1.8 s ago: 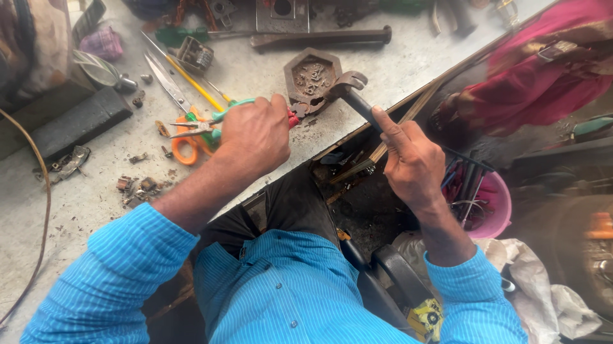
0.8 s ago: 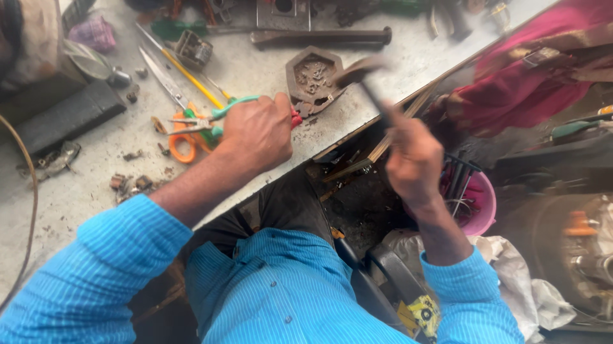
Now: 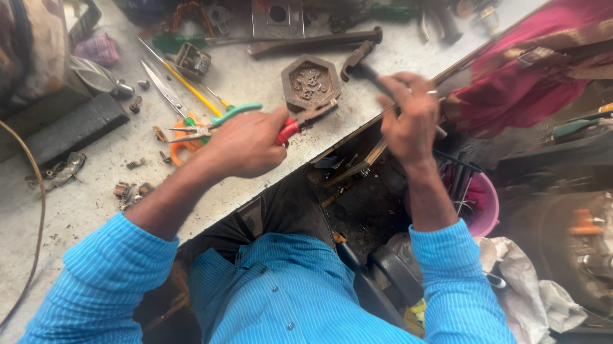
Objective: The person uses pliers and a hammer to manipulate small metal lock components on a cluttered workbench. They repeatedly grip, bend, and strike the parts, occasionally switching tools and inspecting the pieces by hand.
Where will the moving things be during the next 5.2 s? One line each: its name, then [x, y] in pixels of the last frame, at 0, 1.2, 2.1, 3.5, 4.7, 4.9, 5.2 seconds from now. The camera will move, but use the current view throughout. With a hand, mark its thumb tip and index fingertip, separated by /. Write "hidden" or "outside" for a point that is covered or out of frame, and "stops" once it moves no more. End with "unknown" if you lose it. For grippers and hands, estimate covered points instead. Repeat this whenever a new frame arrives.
red-handled pliers: [295, 123] [302, 176] [303, 181] [226, 103] [240, 147] [259, 158] [293, 127]
small metal lock piece: [333, 101] [349, 177] [348, 185] [267, 58] [265, 114] [286, 129] [330, 102]
small green screwdriver: [229, 107] [229, 107] [229, 107] [240, 127] [222, 107] stops
left hand: [274, 146]/[276, 135] [267, 190]/[277, 178] [267, 187]/[284, 171] [235, 113]/[218, 116] [250, 160]/[229, 157] [260, 166]/[243, 163] [285, 140]/[272, 132]
right hand: [371, 101]/[377, 82] [361, 179]/[349, 171] [369, 182]/[350, 178] [225, 167]/[227, 116] [284, 99]/[279, 96] [309, 66]/[301, 59] [347, 84]/[343, 81]

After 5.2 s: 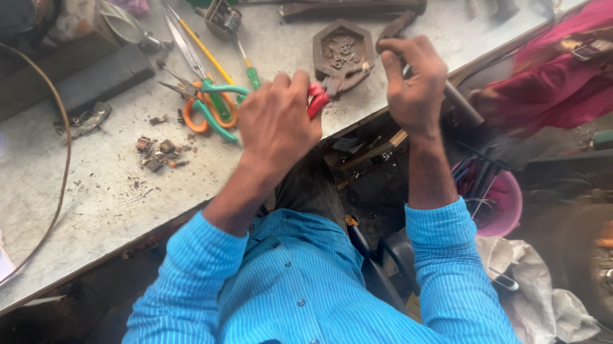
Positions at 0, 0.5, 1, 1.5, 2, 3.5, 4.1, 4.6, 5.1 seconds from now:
claw hammer: [426, 65] [426, 65] [431, 66] [404, 89] [467, 58] [422, 71] stops
red-handled pliers: [323, 92] [303, 94] [315, 90] [314, 87] [313, 86] [313, 134] [316, 171] [308, 179] [306, 177]
small metal lock piece: [366, 67] [336, 74] [349, 73] [348, 74] [344, 73] hidden [354, 185] [346, 194] [355, 186]
left hand: [313, 106]/[300, 96] [304, 103]/[281, 100] [299, 99]/[293, 90] [294, 100]/[290, 87] [307, 91]/[289, 86] [290, 145]/[297, 137] [280, 179]/[309, 160] [289, 188]/[294, 171] [290, 210]/[292, 166]
right hand: [386, 49]/[383, 45] [412, 77]/[412, 68] [434, 81]/[451, 64] [431, 119]/[426, 92] [423, 119]/[423, 82] [366, 137]/[362, 129] [376, 192]/[361, 188] [362, 199]/[351, 192] [360, 185]/[350, 176]

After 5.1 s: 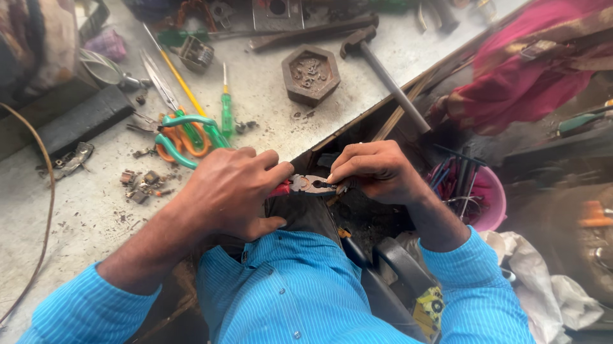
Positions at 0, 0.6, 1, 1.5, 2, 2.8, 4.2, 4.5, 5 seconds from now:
claw hammer: [385, 78] [385, 78] [381, 72] [379, 70] [364, 97] [359, 97] [363, 108] [363, 107] [413, 69]
red-handled pliers: [290, 185] [284, 168] [286, 110] [287, 109] [284, 108] [282, 105] [290, 111] [294, 112] [296, 114]
small metal lock piece: [337, 188] [324, 165] [315, 95] [316, 94] [310, 92] [309, 88] [314, 91] stops
left hand: [278, 220]/[275, 177] [265, 161]/[265, 156] [270, 119]/[266, 111] [269, 118]/[266, 109] [267, 117]/[259, 111] [264, 123]/[260, 107] [275, 122]/[267, 119] [284, 124]/[273, 120] [282, 121]/[273, 123]
right hand: [342, 187]/[331, 179] [339, 159]/[337, 151] [383, 91]/[399, 70] [387, 89]/[392, 74] [378, 127]/[374, 91] [372, 130]/[369, 96] [375, 139]/[374, 105] [375, 135]/[373, 100] [420, 105]/[419, 66]

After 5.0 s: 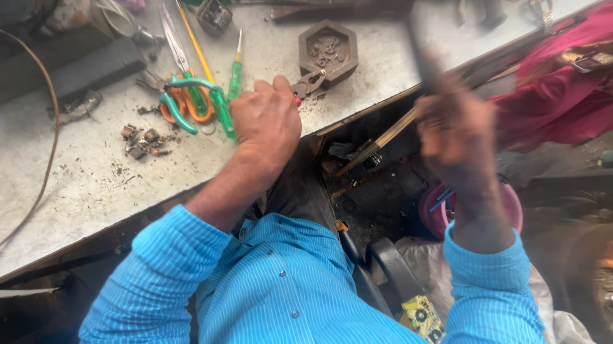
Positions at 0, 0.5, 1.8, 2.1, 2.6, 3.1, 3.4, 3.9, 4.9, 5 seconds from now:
claw hammer: [424, 57] [368, 86] [384, 68] stops
red-handled pliers: [297, 94] [293, 94] [218, 193] [211, 205] [219, 217] [217, 206] [223, 206] [226, 205] [251, 123] [259, 101]
small metal lock piece: [323, 72] [320, 72] [231, 148] [228, 156] [244, 185] [252, 183] [260, 185] [262, 183] [296, 109] [302, 91]
left hand: [281, 99]/[271, 99] [277, 103]/[269, 98] [213, 218]/[231, 218] [202, 230]/[224, 229] [220, 240]/[222, 225] [212, 221]/[205, 203] [214, 219]/[206, 205] [223, 213]/[210, 202] [246, 132]/[230, 124] [253, 107]/[237, 100]
right hand: [425, 100]/[429, 53] [379, 117]/[384, 82] [244, 150]/[229, 142] [246, 156]/[234, 149] [248, 183]/[236, 170] [257, 186]/[244, 171] [263, 186]/[254, 177] [264, 185]/[256, 178] [396, 10]/outside [395, 4]/outside

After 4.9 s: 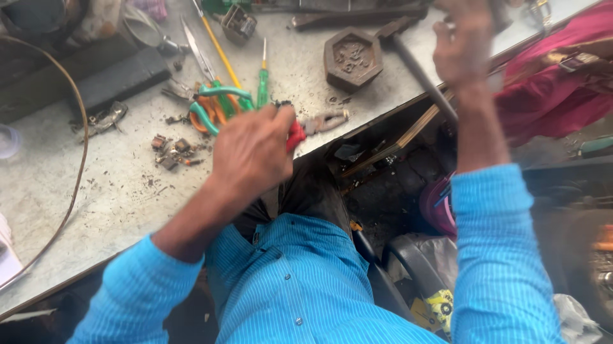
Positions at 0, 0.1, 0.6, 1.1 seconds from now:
red-handled pliers: [301, 129] [306, 108] [313, 61] [297, 62]
small metal lock piece: [346, 115] [348, 97] [356, 64] [350, 56]
left hand: [296, 138]/[281, 131] [300, 113]/[284, 108] [287, 66]/[300, 64] [270, 70]/[288, 67]
right hand: [431, 20]/[430, 2] [429, 14]/outside [376, 47]/[366, 33] [359, 59]/[352, 52]

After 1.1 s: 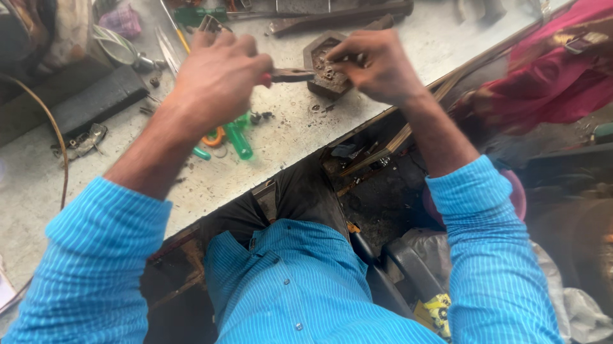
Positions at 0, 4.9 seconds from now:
red-handled pliers: [271, 75] [309, 118]
rusty steel chisel: [341, 18] [365, 39]
left hand: [243, 87]/[263, 81] [324, 61]/[325, 59]
right hand: [337, 67]/[330, 60] [399, 27]/[403, 22]

